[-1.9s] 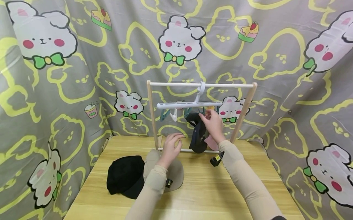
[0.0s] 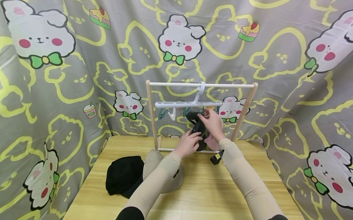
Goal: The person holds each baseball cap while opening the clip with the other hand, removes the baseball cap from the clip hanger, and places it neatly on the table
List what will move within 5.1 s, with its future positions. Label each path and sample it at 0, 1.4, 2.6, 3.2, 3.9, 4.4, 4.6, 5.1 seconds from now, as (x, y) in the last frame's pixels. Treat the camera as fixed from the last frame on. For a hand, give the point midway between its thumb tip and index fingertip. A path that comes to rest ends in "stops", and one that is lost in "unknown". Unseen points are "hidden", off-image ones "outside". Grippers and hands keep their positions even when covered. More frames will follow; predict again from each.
navy baseball cap with white lettering: (198, 131) (194, 134) (192, 137) stops
left hand: (201, 141) (195, 139) (195, 145) stops
right hand: (202, 113) (198, 115) (194, 118) stops

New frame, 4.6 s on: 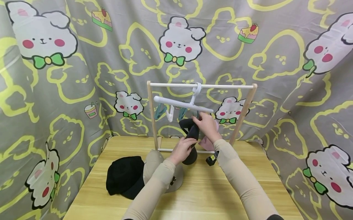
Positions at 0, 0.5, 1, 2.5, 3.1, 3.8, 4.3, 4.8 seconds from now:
navy baseball cap with white lettering: (191, 139) (191, 139) (190, 140) (185, 155) (185, 156) (185, 159) (186, 162) (186, 164)
left hand: (195, 144) (194, 145) (193, 145) (189, 147) (188, 148) (187, 152) (186, 155) (186, 157)

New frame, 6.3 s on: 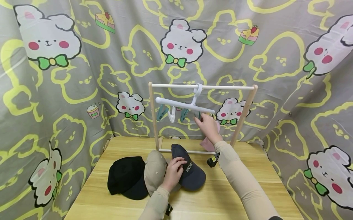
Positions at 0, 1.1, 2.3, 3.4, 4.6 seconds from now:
left hand: (185, 165) (184, 170) (182, 174) (182, 180) (176, 176)

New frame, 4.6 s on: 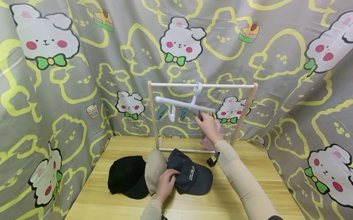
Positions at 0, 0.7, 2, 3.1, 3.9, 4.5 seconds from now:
left hand: (177, 175) (175, 174) (174, 169) (179, 161) (181, 159) (185, 156)
right hand: (198, 120) (198, 120) (198, 121) (204, 132) (214, 143) (220, 152)

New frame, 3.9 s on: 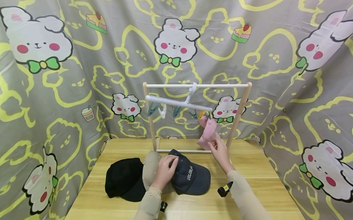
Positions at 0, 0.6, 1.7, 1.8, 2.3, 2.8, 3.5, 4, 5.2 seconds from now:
pink baseball cap: (208, 134) (208, 134) (208, 134) (208, 134) (208, 134) (208, 134) (208, 134) (208, 134) (211, 125)
left hand: (178, 159) (182, 156) (192, 146) (193, 145) (198, 141) (201, 136) (204, 130) (206, 127) (207, 118)
right hand: (211, 143) (217, 151) (220, 158) (220, 158) (220, 157) (220, 152) (221, 143) stops

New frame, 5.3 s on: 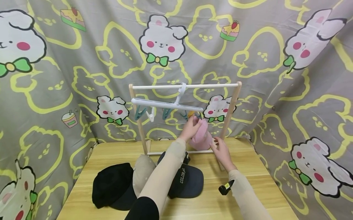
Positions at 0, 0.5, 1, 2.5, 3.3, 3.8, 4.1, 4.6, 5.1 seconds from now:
right hand: (212, 141) (208, 138) (204, 135) (204, 137) (210, 132) (212, 134) (213, 135) (215, 138) (216, 139)

